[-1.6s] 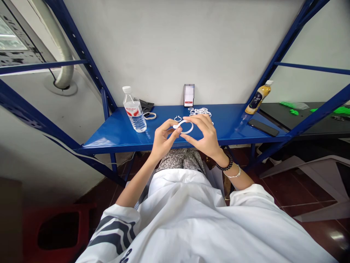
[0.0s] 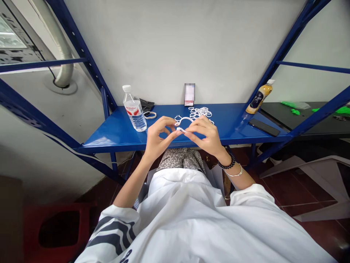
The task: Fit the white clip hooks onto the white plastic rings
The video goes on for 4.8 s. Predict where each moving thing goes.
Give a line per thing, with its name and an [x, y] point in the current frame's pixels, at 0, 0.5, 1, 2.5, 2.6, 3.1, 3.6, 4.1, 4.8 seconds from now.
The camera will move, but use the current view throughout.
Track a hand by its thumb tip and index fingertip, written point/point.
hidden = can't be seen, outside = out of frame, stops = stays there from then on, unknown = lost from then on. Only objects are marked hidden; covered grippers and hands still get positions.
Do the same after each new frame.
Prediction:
left hand: [183, 132]/[179, 126] [179, 127]/[178, 123] [178, 126]/[180, 125] [189, 131]/[192, 134] [187, 130]/[191, 132] [184, 128]/[183, 118] [182, 131]/[182, 114] [183, 132]/[180, 117] [186, 135]/[178, 123]
right hand: [185, 133]/[184, 136] [186, 130]/[182, 119] [192, 122]/[187, 120] [192, 123]/[188, 117] [192, 124]/[188, 117] [191, 125]/[190, 123] [190, 126]/[189, 126] stops

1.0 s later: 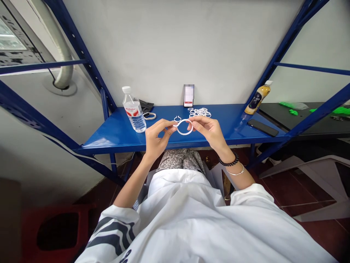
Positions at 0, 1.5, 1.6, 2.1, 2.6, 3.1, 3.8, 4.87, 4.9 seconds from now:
white plastic ring with clip: [185, 127] [188, 126] [186, 125] [185, 122] [184, 123] [183, 125] [183, 126] [176, 127] [176, 127]
left hand: [178, 126]/[179, 125] [188, 132]/[191, 135] [186, 131]/[190, 133] [183, 129]/[183, 119] [182, 131]/[181, 114] [182, 133]/[180, 118] [185, 135]/[177, 123] [186, 138]/[172, 122] [186, 137]/[172, 122]
right hand: [191, 122]/[186, 121] [191, 123]/[187, 118] [191, 124]/[187, 118] [190, 125]/[189, 124] [189, 127]/[188, 126] [189, 128]/[187, 128] [188, 127]/[186, 128] [187, 133]/[185, 126] [187, 133]/[185, 126]

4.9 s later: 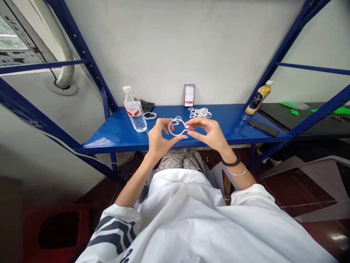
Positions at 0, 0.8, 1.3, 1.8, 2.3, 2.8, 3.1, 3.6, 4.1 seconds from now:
white plastic ring with clip: [177, 127] [180, 130] [182, 129] [184, 127] [181, 127] [180, 124] [181, 125] [181, 129] [182, 131]
left hand: [187, 137]/[173, 122] [191, 141]/[179, 124] [190, 139]/[181, 118] [185, 134]/[183, 128] [182, 131]/[183, 125] [182, 133]/[180, 112] [185, 136]/[181, 113] [188, 140]/[181, 121] [188, 143]/[182, 123]
right hand: [187, 132]/[185, 126] [191, 126]/[186, 127] [192, 125]/[189, 126] [192, 124]/[190, 123] [189, 125]/[186, 123] [189, 126]/[186, 121] [189, 126]/[187, 123] [191, 129]/[189, 127] [191, 130]/[190, 131]

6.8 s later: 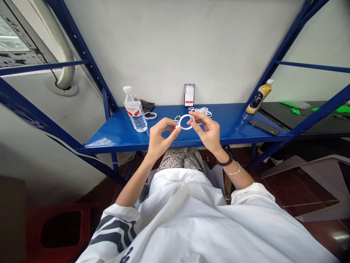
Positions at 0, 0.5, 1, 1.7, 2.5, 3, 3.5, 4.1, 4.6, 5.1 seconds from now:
left hand: [182, 127]/[179, 128] [189, 133]/[184, 134] [188, 133]/[186, 132] [188, 133]/[184, 131] [182, 129]/[178, 129] [182, 127]/[178, 126] [181, 127]/[176, 125] [185, 130]/[184, 131] [184, 126]/[180, 128] [182, 124]/[181, 128]
right hand: [191, 123]/[188, 113] [189, 124]/[187, 116] [190, 124]/[189, 115] [191, 123]/[190, 120] [189, 122]/[188, 119] [190, 121]/[189, 121] [190, 120]/[186, 117] [189, 125]/[183, 114] [187, 124]/[183, 115] [187, 120]/[184, 122]

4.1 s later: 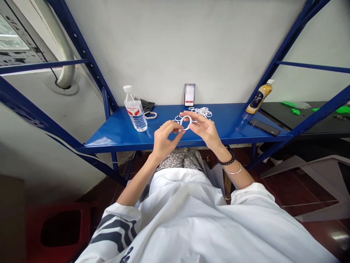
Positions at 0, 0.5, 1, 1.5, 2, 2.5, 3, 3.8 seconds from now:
white plastic ring with clip: [186, 123] [184, 121] [183, 123] [200, 121] hidden hidden hidden hidden
white plastic ring with clip: hidden hidden hidden [174, 122] [174, 123] [176, 123] [180, 127] [180, 132]
left hand: [185, 130]/[184, 131] [184, 126]/[180, 128] [182, 124]/[181, 127] [176, 126]/[176, 127] [171, 127]/[172, 127] [180, 127]/[179, 122] [185, 126]/[185, 132] [180, 123]/[181, 137]
right hand: [189, 125]/[184, 114] [187, 123]/[184, 115] [187, 119]/[184, 121] [198, 123]/[198, 117] [178, 127]/[175, 126] [182, 123]/[180, 122] [189, 127]/[187, 126] [187, 129]/[187, 129]

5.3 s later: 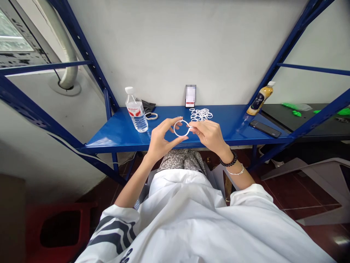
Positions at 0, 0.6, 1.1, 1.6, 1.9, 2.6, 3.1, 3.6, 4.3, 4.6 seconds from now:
right hand: [189, 129]/[187, 127] [190, 130]/[190, 129] [191, 131]/[193, 131] [192, 131]/[194, 133] [193, 131]/[195, 134] [192, 132]/[195, 135] [192, 131]/[195, 134] [193, 131]/[196, 135] [191, 130]/[191, 128] [188, 132]/[185, 129]

